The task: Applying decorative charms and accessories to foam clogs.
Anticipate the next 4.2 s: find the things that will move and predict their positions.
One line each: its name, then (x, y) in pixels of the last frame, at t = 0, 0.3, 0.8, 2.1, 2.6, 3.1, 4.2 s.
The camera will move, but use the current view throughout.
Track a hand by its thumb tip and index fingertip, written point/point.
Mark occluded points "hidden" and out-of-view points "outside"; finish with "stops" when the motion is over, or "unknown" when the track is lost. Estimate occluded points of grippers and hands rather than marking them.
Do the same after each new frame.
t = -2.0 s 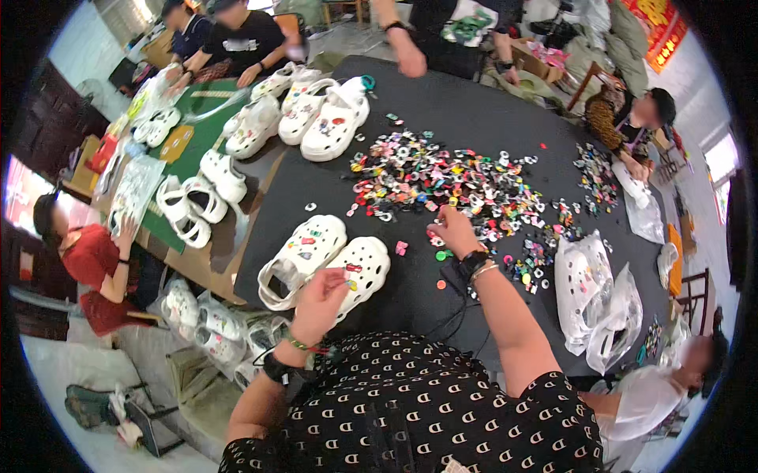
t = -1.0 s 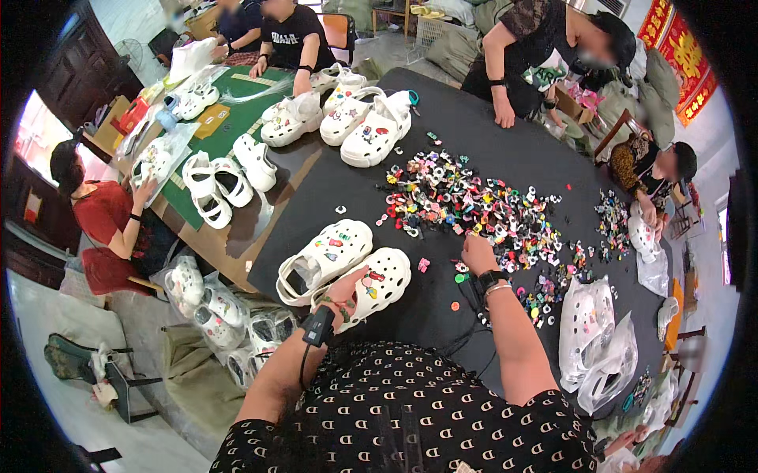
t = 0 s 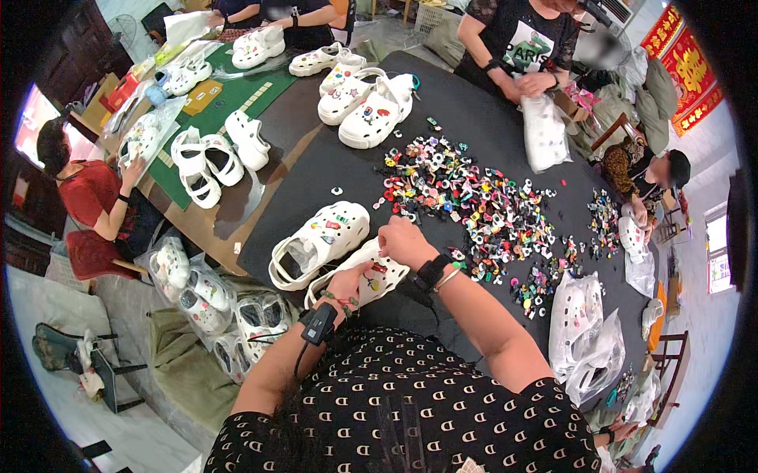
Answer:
right hand: (383, 254)/(387, 242) (384, 257)/(382, 231) (382, 257)/(377, 230) (392, 269)/(387, 241) (403, 261)/(405, 256) (394, 263)/(395, 256) (388, 263)/(396, 234)

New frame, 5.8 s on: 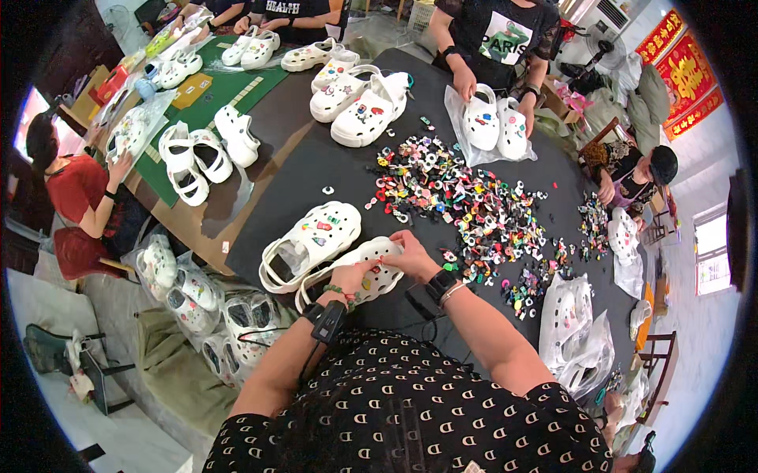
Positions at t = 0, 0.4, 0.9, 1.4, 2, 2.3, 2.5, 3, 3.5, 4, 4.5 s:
white foam clog with red charms: (364, 272) (361, 273) (363, 273) (351, 291) (340, 295) (344, 293) (351, 295) stops
white foam clog with colorful charms: (313, 244) (313, 244) (313, 244) (313, 244) (316, 239) (316, 237) (335, 241) (348, 240) stops
small dark shoe charm: hidden hidden hidden hidden hidden hidden hidden hidden (442, 234) (384, 234) hidden
left hand: (368, 273)/(376, 264) (374, 277)/(369, 270) (372, 273)/(368, 272) (348, 280)/(332, 302) (299, 250)/(291, 248) (319, 236)/(294, 246) (337, 246)/(318, 246) (353, 241)/(340, 238) (359, 243)/(340, 242) (355, 241)/(342, 239) (362, 240)/(342, 243)
right hand: (382, 260)/(392, 239) (378, 264)/(389, 239) (379, 260)/(385, 235) (381, 288)/(379, 260) (377, 293)/(378, 264) (375, 293)/(377, 266) (375, 295)/(377, 269) (440, 251)/(447, 244) (441, 240)/(441, 237) (382, 247)/(382, 241) (385, 247)/(383, 240)

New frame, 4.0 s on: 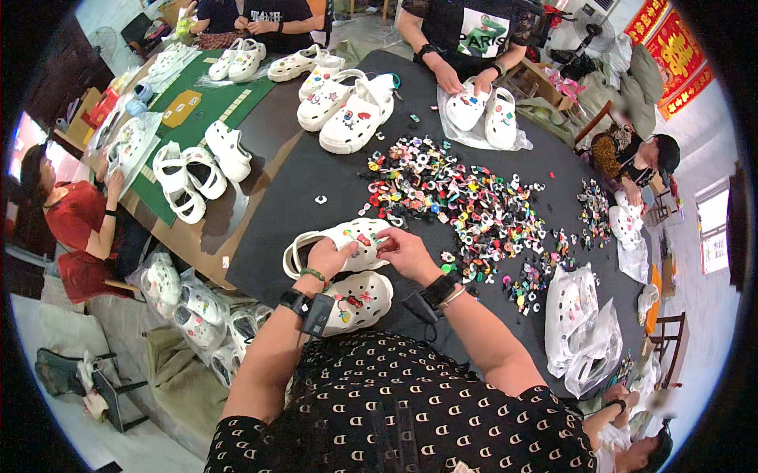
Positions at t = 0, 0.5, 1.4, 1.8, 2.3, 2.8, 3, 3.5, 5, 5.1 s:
white foam clog with red charms: (353, 302) (353, 302) (353, 302) (353, 302) (353, 302) (353, 302) (353, 302) (353, 302) (314, 285) (285, 255)
white foam clog with colorful charms: (346, 246) (347, 247) (339, 246) (333, 250) (335, 251) (329, 249) (332, 249) (336, 251) (292, 237) (252, 215)
left hand: (352, 247)/(339, 246) (358, 246)/(339, 250) (358, 248)/(343, 247) (362, 246)/(349, 247) (367, 245)/(353, 252) (355, 245)/(341, 245) (355, 245)/(341, 245) (363, 242)/(346, 254) (280, 276)/(276, 270) (250, 254)/(246, 248)
right hand: (379, 252)/(378, 247) (381, 252)/(379, 245) (368, 251)/(369, 243) (361, 247)/(357, 221) (377, 252)/(361, 223) (358, 253)/(354, 223) (363, 261)/(354, 223) (369, 247)/(359, 219) (431, 267)/(429, 257) (434, 268)/(432, 257)

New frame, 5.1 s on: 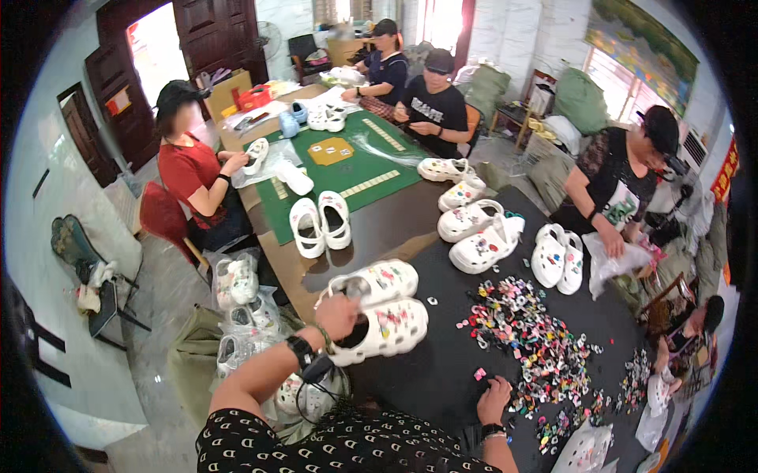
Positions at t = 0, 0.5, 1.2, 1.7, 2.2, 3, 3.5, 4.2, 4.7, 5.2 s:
white foam clog with red charms: (381, 330) (331, 200) (280, 213) stops
white foam clog with colorful charms: (372, 285) (299, 190) (271, 216) stops
white foam clog with pink and yellow charms: hidden (228, 362) (228, 362) (229, 368) (234, 373) (280, 294) (460, 392) (450, 389) (449, 403) (473, 417)
white foam clog with orange and green charms: hidden hidden (258, 370) (256, 366) (261, 371) (306, 330) (465, 353) (462, 351) (458, 358) (475, 370)
clear plastic shoe bag: hidden (231, 356) (231, 356) (235, 367) (243, 372) (309, 320) (482, 377) (479, 375) (474, 382) (418, 358)
left hand: (355, 315)/(354, 308) (312, 201)/(305, 193) (287, 310)/(279, 298) (266, 380)/(252, 378) (269, 379)/(256, 371) (251, 320)/(246, 318) (423, 375)/(428, 373) (383, 361)/(386, 351) (390, 336)/(384, 317) (326, 287)/(322, 296)
right hand: (488, 391)/(491, 382) (491, 396)/(495, 388) (500, 392)/(504, 378) (499, 391)/(503, 378) (498, 397)/(501, 386) (480, 392)/(485, 380) (484, 394)/(486, 391) (447, 394)/(464, 373) (455, 397)/(460, 391) (475, 413)/(478, 402)

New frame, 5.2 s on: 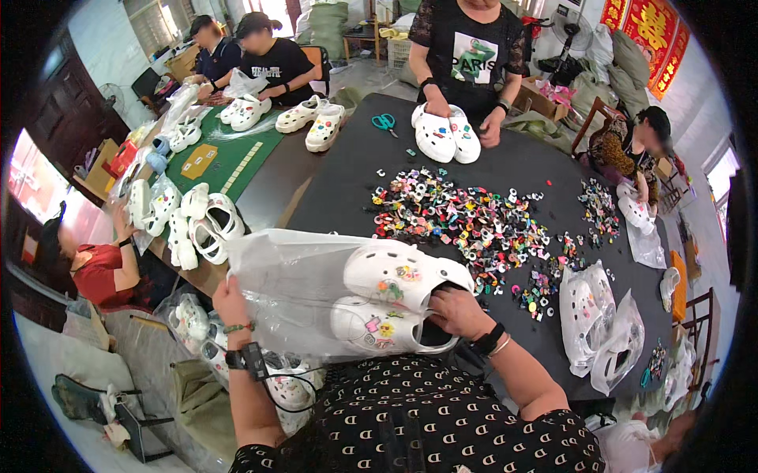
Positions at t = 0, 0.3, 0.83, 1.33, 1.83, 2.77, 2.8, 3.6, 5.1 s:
white foam clog with pink and yellow charms: (388, 328) (382, 333) (371, 277) (345, 291) (345, 291) (345, 291) (345, 291) (345, 291) (343, 299)
white foam clog with orange and green charms: (405, 276) (394, 277) (412, 256) (400, 277) stops
clear plastic shoe bag: (310, 293) (266, 297) (241, 277) (244, 288) (309, 336) (312, 305) (312, 307) (338, 292) (358, 320)
left hand: (234, 275)/(238, 285) (194, 284)/(199, 288) (191, 297)/(188, 302) (218, 310)/(208, 293) (271, 331)/(283, 312) (328, 333)/(321, 307) (325, 330)/(320, 306) (328, 315)/(330, 300) (363, 325)/(331, 291)
right hand: (433, 317)/(429, 305) (433, 317)/(425, 304) (412, 297)/(422, 289) (401, 315)/(414, 300) (347, 350)/(320, 287) (334, 347)/(322, 337) (335, 349)/(322, 340) (344, 300)/(343, 290) (380, 329)/(355, 295)

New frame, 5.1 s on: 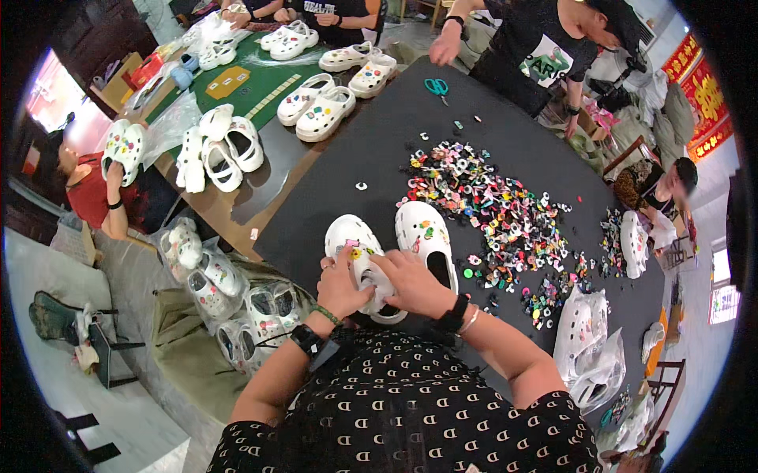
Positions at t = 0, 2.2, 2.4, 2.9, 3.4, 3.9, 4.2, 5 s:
white foam clog with pink and yellow charms: (361, 260) (360, 213) stops
white foam clog with orange and green charms: (426, 245) (426, 245) (426, 245) (414, 264) (408, 267) (401, 274) (397, 277) (394, 271)
left hand: (370, 290)/(345, 247) (331, 219)/(332, 206) (351, 257)/(349, 261) (365, 267)/(383, 247) (392, 272)/(389, 267) (404, 285)/(404, 279) (405, 290)/(403, 284) (398, 269)/(393, 272)
right hand: (390, 299)/(373, 258) (478, 277)/(480, 270) (482, 281)/(489, 272) (473, 278)/(479, 269) (459, 265)/(463, 256) (413, 269)/(416, 264) (415, 269)/(415, 258) (408, 260)/(411, 241)

